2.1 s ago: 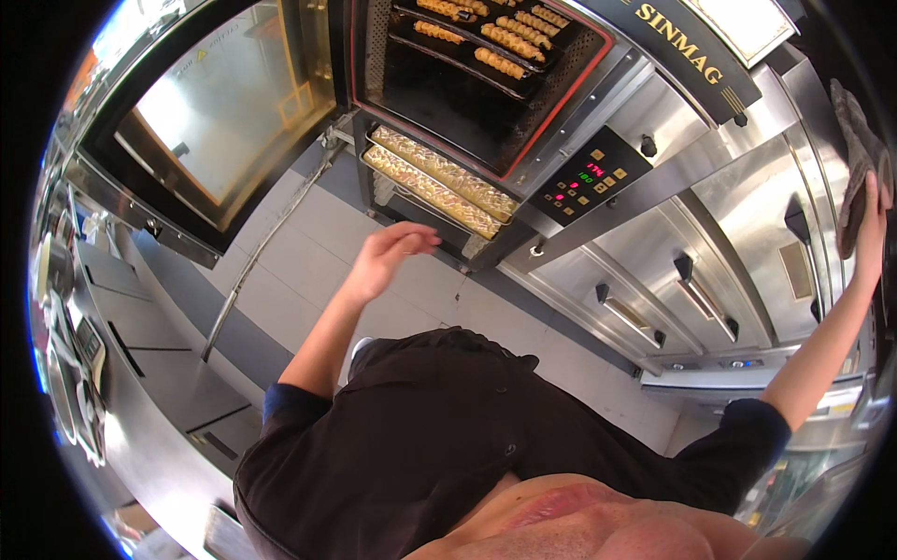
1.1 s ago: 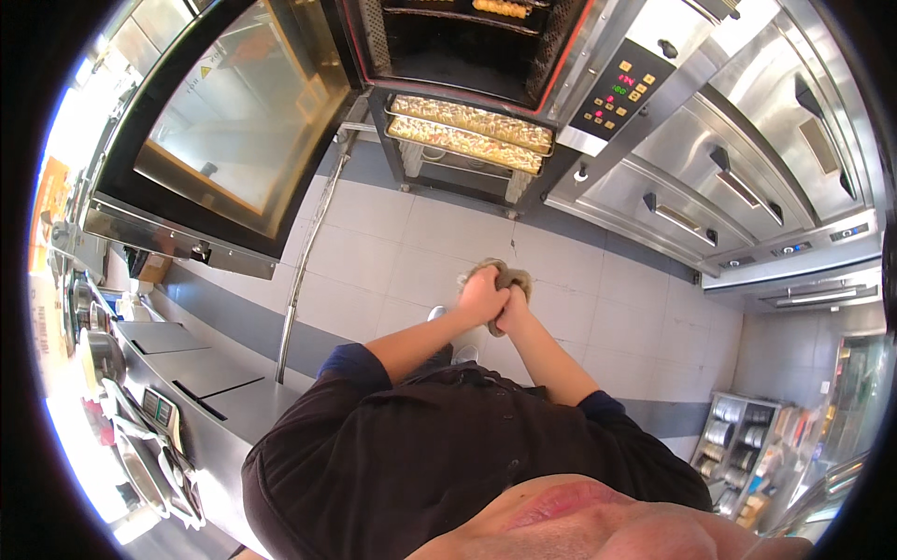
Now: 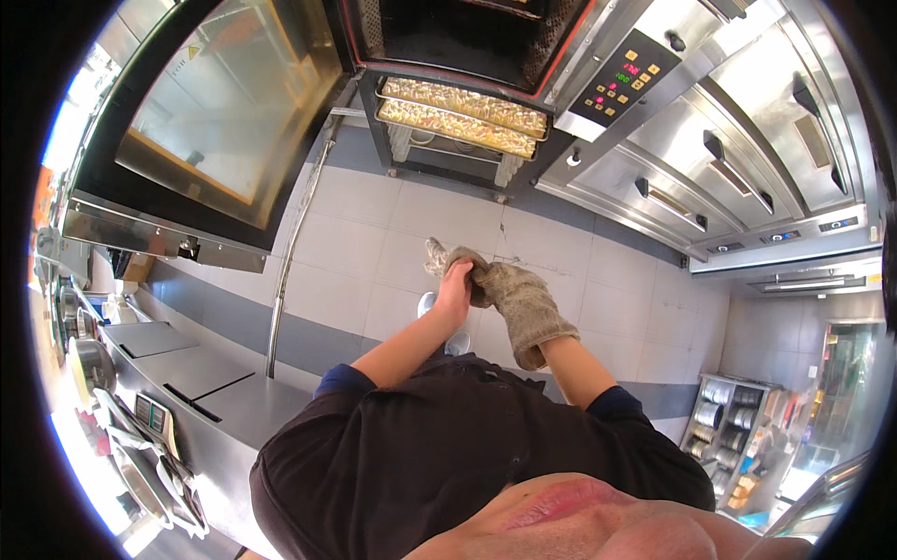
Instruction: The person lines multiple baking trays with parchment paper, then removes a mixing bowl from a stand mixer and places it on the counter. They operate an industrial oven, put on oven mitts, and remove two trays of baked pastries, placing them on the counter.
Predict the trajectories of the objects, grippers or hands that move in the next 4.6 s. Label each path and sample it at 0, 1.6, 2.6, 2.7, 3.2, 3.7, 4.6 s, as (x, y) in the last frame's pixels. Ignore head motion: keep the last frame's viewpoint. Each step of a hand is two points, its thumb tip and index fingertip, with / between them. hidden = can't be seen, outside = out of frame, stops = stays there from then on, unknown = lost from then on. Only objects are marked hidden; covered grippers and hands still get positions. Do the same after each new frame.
black baking tray of spiral pastries: hidden (440, 10) (431, 455) (437, 493) outside outside outside
gray oven mitt: (521, 308) (559, 86) (536, 346) (523, 378) (452, 489) (364, 504) (371, 536)
gray oven mitt: (455, 266) (397, 108) (473, 503) (492, 517) (542, 526) (510, 504) (504, 475)
left hand: (466, 263)/(473, 258) (396, 46)/(405, 35) (433, 483)/(424, 473) (449, 501)/(443, 494) (498, 540)/(491, 534) (483, 525)/(479, 519) (482, 503)/(474, 496)
right hand: (477, 278)/(490, 279) (502, 74)/(502, 65) (495, 369)/(475, 361) (494, 400)/(474, 394) (455, 507)/(438, 505) (381, 535)/(384, 529) outside/(390, 558)

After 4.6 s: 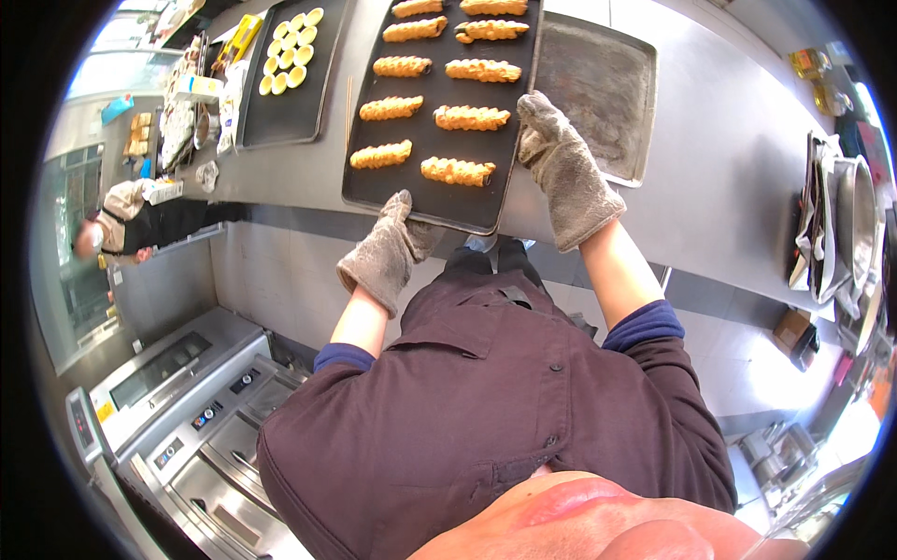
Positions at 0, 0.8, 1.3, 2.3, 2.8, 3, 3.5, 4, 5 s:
black baking tray of spiral pastries: (440, 91) (467, 169) (467, 169) (467, 169) (467, 169) (467, 169) (467, 169) (467, 169) (447, 61)
black baking tray of spiral pastries: outside outside outside outside outside outside (551, 430) (472, 217) (269, 167)
gray oven mitt: (565, 171) (511, 430) (454, 535) outside (418, 541) (431, 553) (451, 473) (507, 370) (561, 114)
gray oven mitt: (388, 255) (399, 184) (443, 335) (520, 540) (529, 525) (541, 501) (512, 274) (296, 226) (334, 338)
left hand: (404, 191)/(418, 187) (470, 177)/(480, 174) (545, 267)/(553, 260) (494, 558)/outside (527, 554)/(527, 547) (540, 527)/(540, 520) (541, 317)/(556, 314) (353, 197)/(368, 199) (285, 275)/(294, 251)
right hand: (540, 99)/(533, 100) (553, 424)/(553, 418) (480, 556)/(465, 558) outside outside/(458, 554) outside (509, 461)/(522, 446) (517, 303)/(525, 285) (538, 92)/(543, 87)

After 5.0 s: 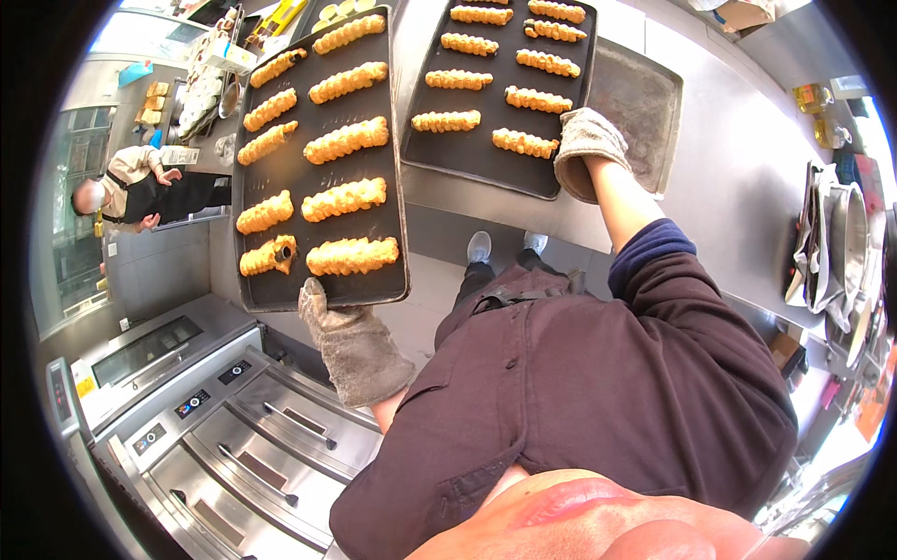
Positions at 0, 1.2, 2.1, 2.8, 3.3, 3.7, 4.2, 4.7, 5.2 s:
black baking tray of spiral pastries: (500, 84) (648, 132) (627, 128) stops
black baking tray of spiral pastries: (315, 154) (482, 80) (447, 95) stops
gray oven mitt: (589, 148) (710, 237) (687, 498) (639, 519) (515, 500) (368, 402) (353, 422) (410, 472) (441, 453)
gray oven mitt: (353, 347) (437, 230) (445, 289) (585, 385) (606, 526) outside outside (424, 499) (422, 490)
left hand: (308, 273)/(318, 251) (446, 173)/(446, 165) (498, 301)/(497, 302) (625, 419)/(640, 402) (577, 545)/outside outside outside (391, 472)/(383, 469) (384, 457)/(393, 449)
right hand: (571, 126)/(574, 122) (698, 192)/(700, 194) (676, 490)/(696, 480) (668, 507)/(673, 505) (541, 495)/(565, 500) (396, 419)/(389, 415) (354, 433)/(357, 428) (394, 480)/(396, 484) (437, 469)/(432, 483)

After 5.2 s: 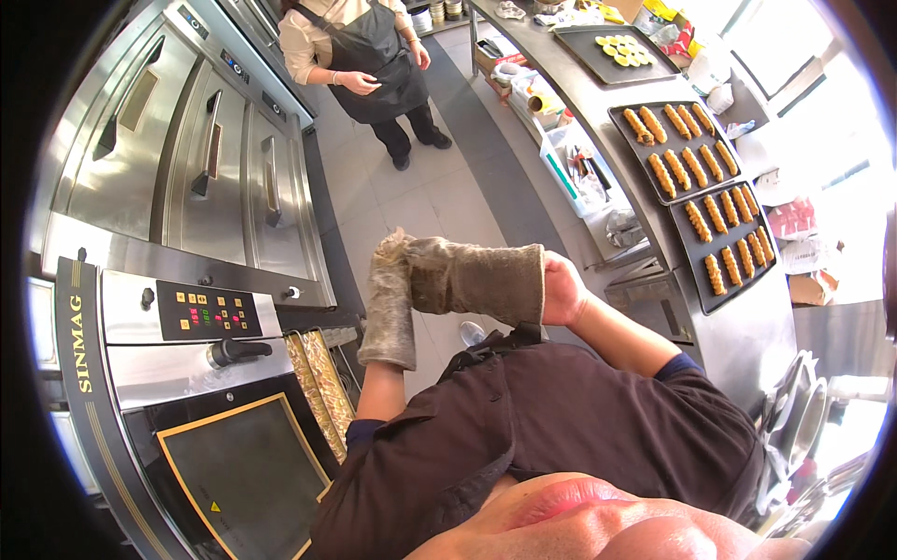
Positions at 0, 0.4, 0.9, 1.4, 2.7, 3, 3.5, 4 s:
gray oven mitt: (474, 280) (597, 304) (633, 320) (621, 288) hidden hidden hidden hidden
gray oven mitt: (390, 301) (527, 326) (604, 308) (606, 310) hidden hidden hidden hidden
left hand: (407, 235)/(416, 243) (566, 306)/(566, 295) (598, 293)/(615, 284) (612, 264)/(612, 265) unknown
right hand: (530, 251)/(495, 264) (582, 279)/(572, 278) (647, 301)/(625, 296) (706, 307)/(682, 301) (637, 299)/(634, 301) (622, 284)/(620, 288) unknown

